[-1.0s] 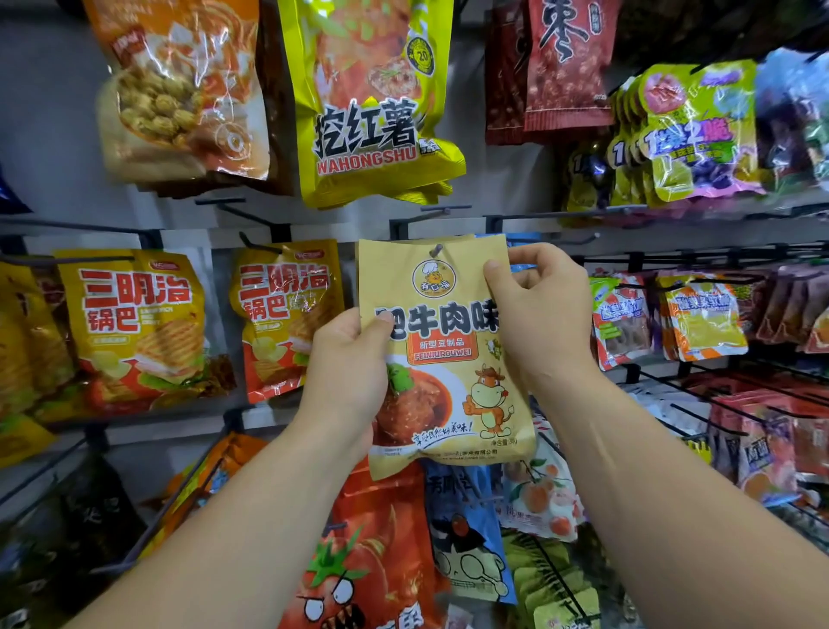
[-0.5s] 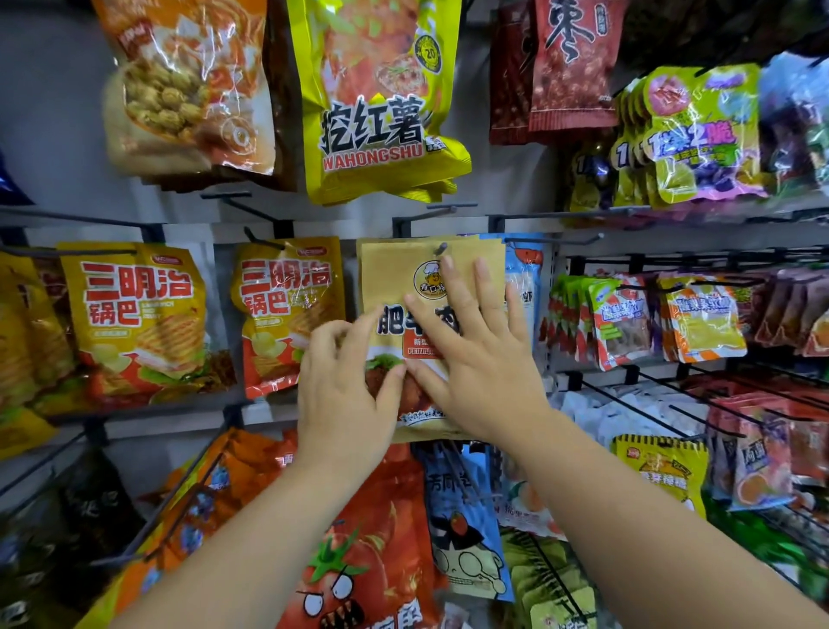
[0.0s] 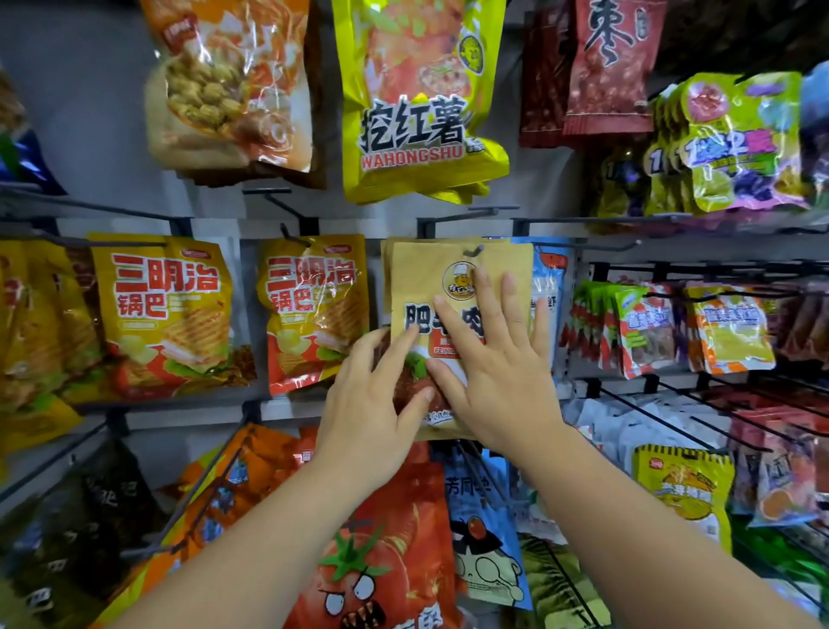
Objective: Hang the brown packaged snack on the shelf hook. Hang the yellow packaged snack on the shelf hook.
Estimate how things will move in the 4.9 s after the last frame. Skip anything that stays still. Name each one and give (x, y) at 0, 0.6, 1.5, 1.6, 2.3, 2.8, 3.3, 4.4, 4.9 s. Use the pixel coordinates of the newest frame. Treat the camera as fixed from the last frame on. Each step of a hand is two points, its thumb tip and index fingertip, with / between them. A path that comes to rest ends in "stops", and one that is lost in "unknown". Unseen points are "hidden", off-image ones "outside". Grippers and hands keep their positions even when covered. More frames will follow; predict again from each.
brown beef-flavor snack packet: (460, 337) (478, 338) (478, 338) (478, 338) (478, 338) (478, 338) (478, 338) (478, 338) hidden
yellow sandwich rice crust packet: (167, 316) (167, 316) (183, 310) (187, 312) (172, 321) (173, 321) (139, 328) outside outside
yellow sandwich rice crust packet: (315, 311) (315, 311) (295, 312) (303, 313) (302, 329) (294, 339) (289, 337) (241, 420) outside
left hand: (429, 383)/(413, 319) (184, 331)/(130, 308) (178, 321)/(113, 314) (176, 325)/(112, 314) (134, 315)/(163, 315) (139, 310)/(161, 316) (86, 296)/(116, 306) outside outside
right hand: (431, 354)/(445, 294) (268, 329)/(314, 283) (321, 296)/(323, 310) (323, 296)/(324, 313) (340, 289)/(319, 307) (338, 288)/(312, 306) (336, 279)/(310, 300) (286, 347)/(262, 375) outside

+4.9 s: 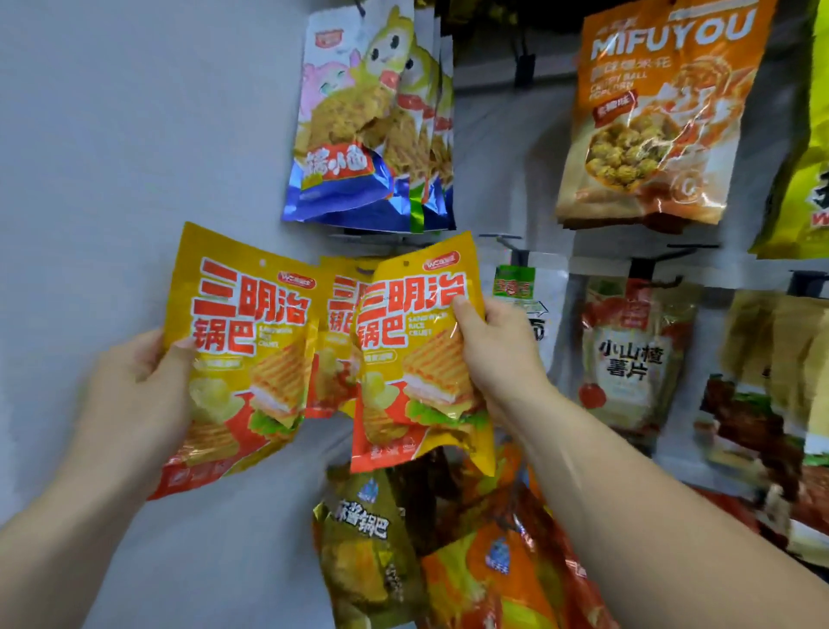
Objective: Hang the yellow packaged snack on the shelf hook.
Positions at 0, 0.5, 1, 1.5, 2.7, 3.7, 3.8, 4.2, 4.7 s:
yellow sandwich rice crust packet: (238, 359) (176, 347) (200, 362) (231, 391) (332, 359) (350, 347) (349, 346) (351, 345) (357, 346)
yellow sandwich rice crust packet: (420, 353) (356, 351) (360, 348) (358, 347) hidden hidden hidden hidden hidden
left hand: (189, 332)/(229, 328) (99, 331)/(136, 347) (131, 337)/(174, 332) (179, 375)/(214, 367) (287, 335)/(306, 340) (327, 356)/(311, 316) (342, 372)/(332, 330) (338, 376)/(332, 329) (362, 353)/(342, 311)
right hand: (450, 287)/(442, 323) (390, 296)/(376, 321) (401, 297)/(397, 328) (343, 373)/(343, 319) (380, 297)/(393, 252) (342, 348)/(354, 286) (343, 358)/(357, 294) (341, 360)/(357, 301) (385, 351)/(395, 295)

